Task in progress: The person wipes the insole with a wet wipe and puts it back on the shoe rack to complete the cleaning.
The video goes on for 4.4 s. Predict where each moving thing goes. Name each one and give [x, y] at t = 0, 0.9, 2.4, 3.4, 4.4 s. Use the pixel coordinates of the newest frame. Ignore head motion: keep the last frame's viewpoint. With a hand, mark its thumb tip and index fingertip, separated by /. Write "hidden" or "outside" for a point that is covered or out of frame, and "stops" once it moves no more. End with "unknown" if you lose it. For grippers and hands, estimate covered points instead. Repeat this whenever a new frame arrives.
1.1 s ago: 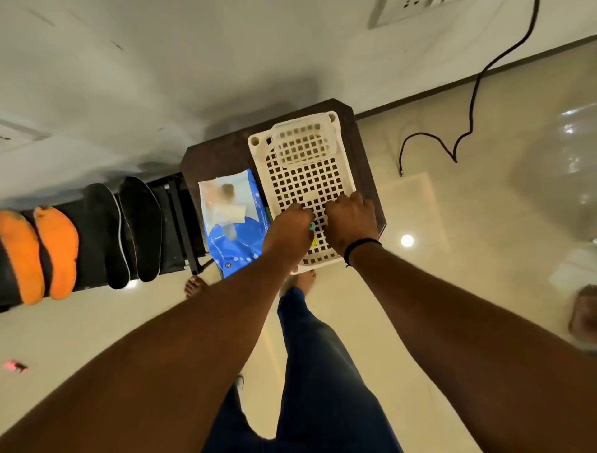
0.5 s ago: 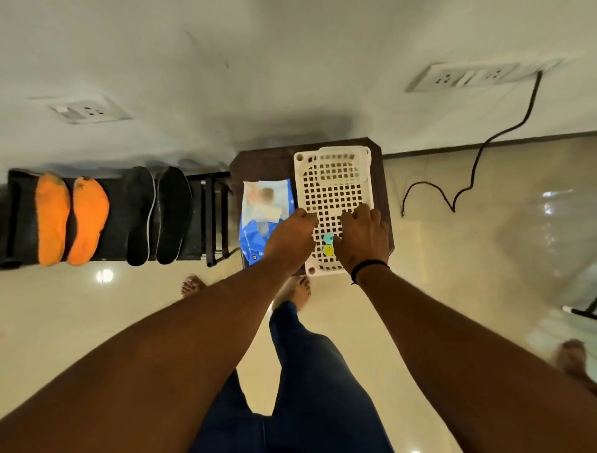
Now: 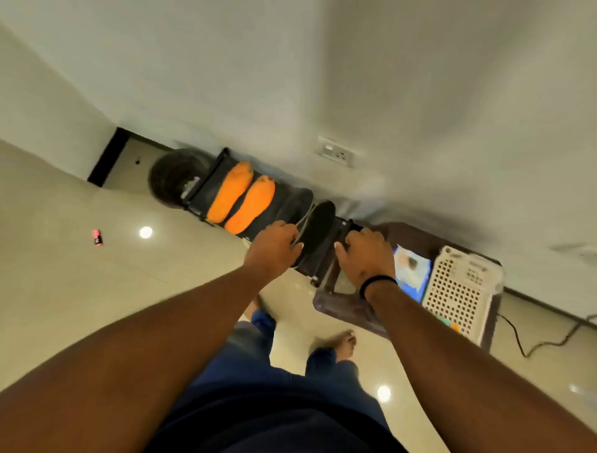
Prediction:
pink highlighter: [97, 237] [97, 237] [113, 209] [21, 98] [395, 288]
small black button: [137, 162] [137, 162] [133, 186] hidden hidden
left hand: [300, 244]/[292, 242] [57, 217]/[55, 218] [114, 211]/[110, 209] [32, 109]/[21, 104] [389, 300]/[389, 287]
right hand: [338, 242]/[350, 247] [54, 204]/[66, 202] [131, 183]/[132, 184] [75, 51]/[71, 52] [443, 349]/[446, 348]

